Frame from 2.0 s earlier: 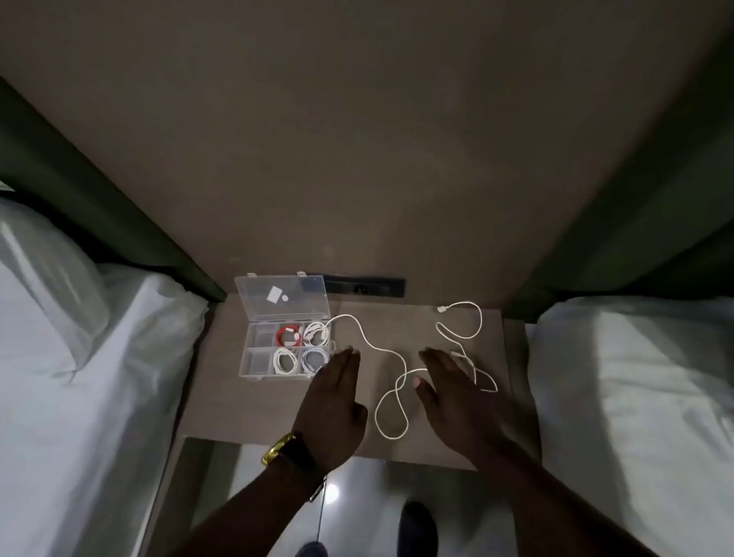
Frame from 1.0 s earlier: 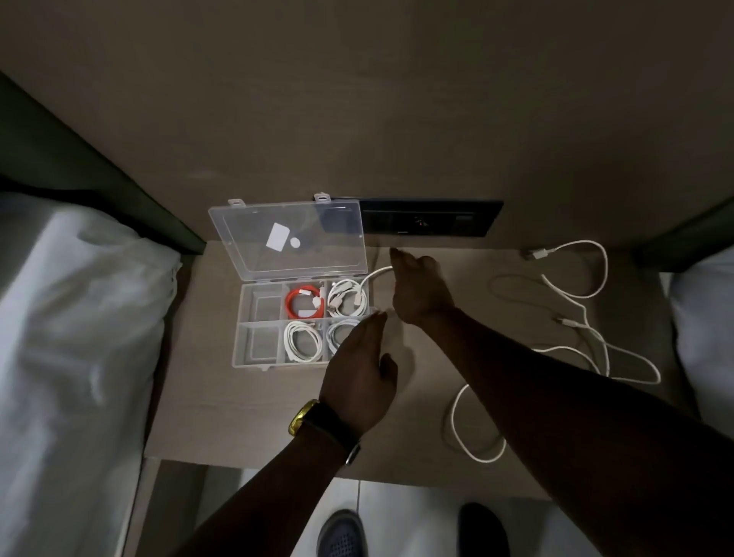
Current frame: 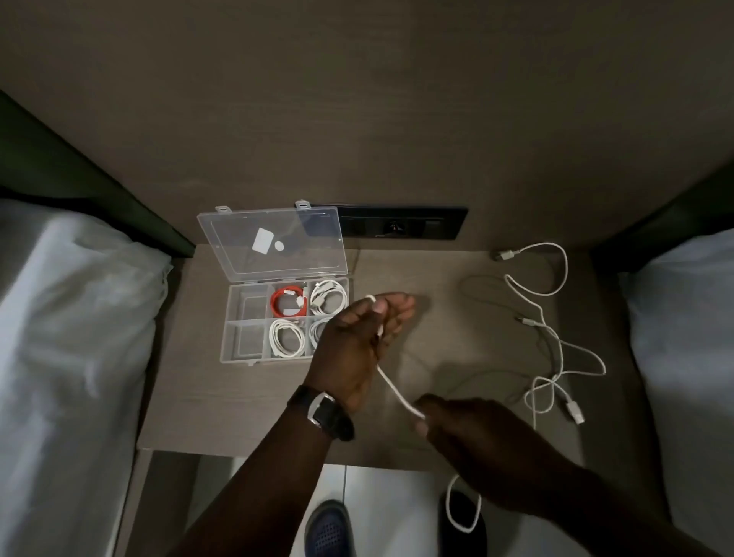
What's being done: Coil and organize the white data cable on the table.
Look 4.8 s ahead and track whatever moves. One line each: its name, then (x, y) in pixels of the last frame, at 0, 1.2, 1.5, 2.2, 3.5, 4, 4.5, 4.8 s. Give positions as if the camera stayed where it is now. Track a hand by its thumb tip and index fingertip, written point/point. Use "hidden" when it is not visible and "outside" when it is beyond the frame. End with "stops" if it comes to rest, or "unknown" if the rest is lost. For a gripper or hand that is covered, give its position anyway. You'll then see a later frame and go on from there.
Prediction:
white data cable: (399, 396) (442, 366) (410, 356) (463, 391) (410, 386) (437, 400) (408, 443) (373, 413)
left hand: (386, 309)/(406, 301) (433, 356)/(462, 389) (384, 321)/(411, 312) (442, 387)/(459, 413) (383, 348)/(404, 364) (433, 373)/(449, 411) (416, 406)/(418, 453) (376, 388)/(387, 419)
right hand: (420, 428)/(416, 422) (464, 332)/(461, 334) (428, 364)/(438, 387) (547, 315)/(540, 306) (422, 431)/(418, 445) (446, 415)/(465, 399) (413, 436)/(410, 413) (381, 413)/(378, 379)

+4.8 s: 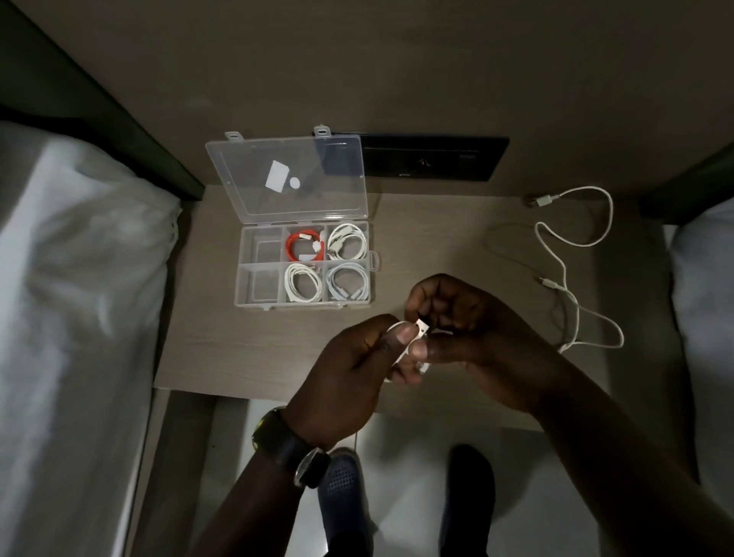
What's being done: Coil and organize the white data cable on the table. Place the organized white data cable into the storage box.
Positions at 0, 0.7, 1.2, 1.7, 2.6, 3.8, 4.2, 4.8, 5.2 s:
white data cable: (409, 345) (274, 287) (265, 287) (267, 294) stops
white data cable: (565, 271) (565, 271) (565, 271) (565, 271) (565, 271) (565, 271) (565, 271) (583, 247) (511, 264)
left hand: (408, 323)/(419, 358) (252, 285)/(261, 265) (240, 278)/(249, 264) (260, 301)/(253, 290) (255, 297)/(257, 289) (263, 296)/(253, 282) (244, 293)/(230, 282) (391, 321)/(389, 310) (451, 338)/(457, 338)
right hand: (413, 350)/(409, 316) (265, 286)/(266, 269) (265, 271)/(260, 271) (280, 287)/(269, 280) (274, 309)/(277, 288) (277, 316)/(265, 310) (302, 310)/(298, 312) (538, 276)/(559, 254) (512, 339)/(499, 325)

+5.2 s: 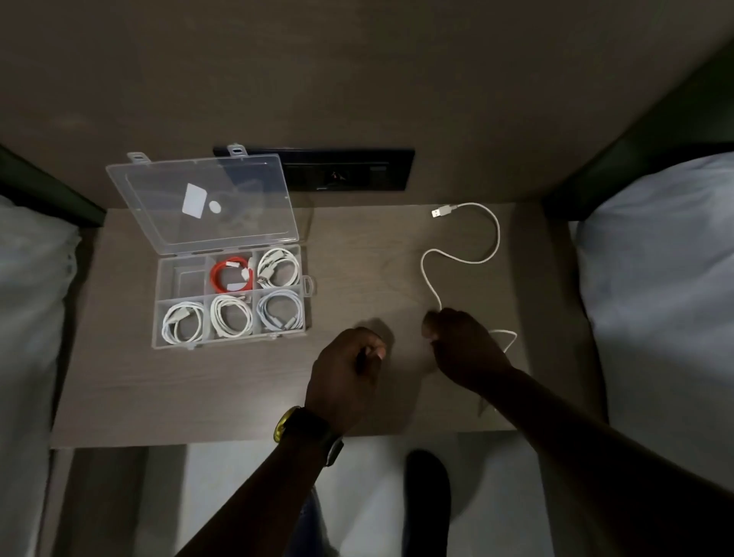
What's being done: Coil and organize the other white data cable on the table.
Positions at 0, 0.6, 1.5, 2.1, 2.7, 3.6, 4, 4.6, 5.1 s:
white data cable: (434, 270) (440, 312) (422, 324) (431, 388) (412, 318) (428, 369) (364, 348) (431, 352) (376, 339)
left hand: (376, 352)/(382, 351) (426, 339)/(436, 342) (337, 268)/(354, 258) (382, 333)/(392, 336) (403, 338)/(425, 361) (423, 378)/(452, 383) (338, 310)/(346, 299) (424, 341)/(433, 366) (384, 338)/(390, 354)
right hand: (439, 344)/(427, 331) (455, 353)/(445, 348) (447, 392)/(442, 391) (483, 414)/(473, 416) (456, 275)/(449, 280) (441, 323)/(444, 320) (411, 425)/(404, 446) (432, 305)/(423, 307) (420, 449)/(405, 439)

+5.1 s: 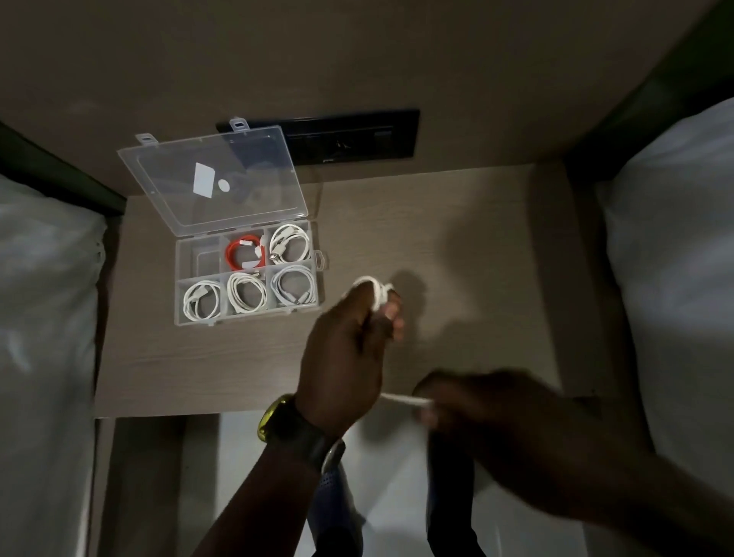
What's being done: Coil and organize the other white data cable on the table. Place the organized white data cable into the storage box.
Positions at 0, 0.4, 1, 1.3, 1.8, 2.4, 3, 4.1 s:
white data cable: (376, 299) (413, 304) (414, 318) (415, 320) (416, 300) (395, 307) (303, 292) (149, 258)
left hand: (388, 301)/(396, 318) (390, 284)/(402, 315) (416, 299)/(416, 336) (421, 333)/(428, 343) (411, 318)/(436, 315) (392, 298)/(411, 286) (318, 288)/(319, 266) (180, 261)/(179, 255)
right hand: (422, 405)/(409, 397) (435, 273)/(437, 285) (419, 343)/(424, 338) (413, 354)/(417, 318) (411, 314)/(407, 281) (397, 302)/(408, 280) (344, 285)/(342, 266) (213, 242)/(201, 238)

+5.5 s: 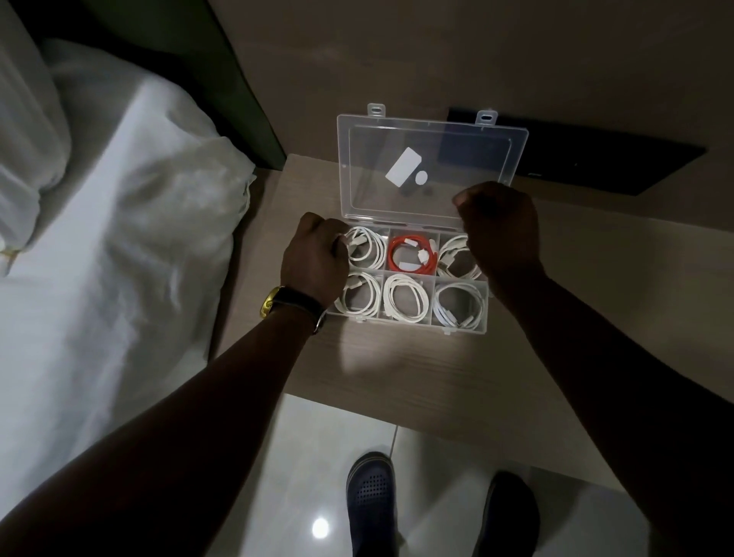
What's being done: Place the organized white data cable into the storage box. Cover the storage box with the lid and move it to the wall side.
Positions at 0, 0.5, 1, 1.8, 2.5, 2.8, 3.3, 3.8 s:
white data cable: (358, 294) (358, 294) (358, 294) (358, 294) (358, 294) (358, 294) (434, 252) (448, 240)
white data cable: (364, 247) (367, 248) (367, 248) (367, 248) (367, 248) (367, 248) (464, 208) (485, 193)
clear plastic storage box with hinged lid: (409, 264) (408, 264) (409, 273) (408, 271) (414, 266) (417, 262) (488, 241) (499, 228)
left hand: (339, 242)/(343, 232) (337, 172)/(320, 138) (325, 278)/(333, 253) (371, 326)/(347, 270) (366, 310)/(353, 265) (375, 310)/(357, 264) (406, 253)/(407, 242) (419, 246)/(424, 236)
right hand: (464, 197)/(454, 211) (530, 136)/(528, 135) (485, 304)/(499, 290) (450, 332)/(470, 312) (450, 326)/(470, 308) (453, 325)/(472, 306) (555, 289)/(567, 271) (568, 272)/(577, 254)

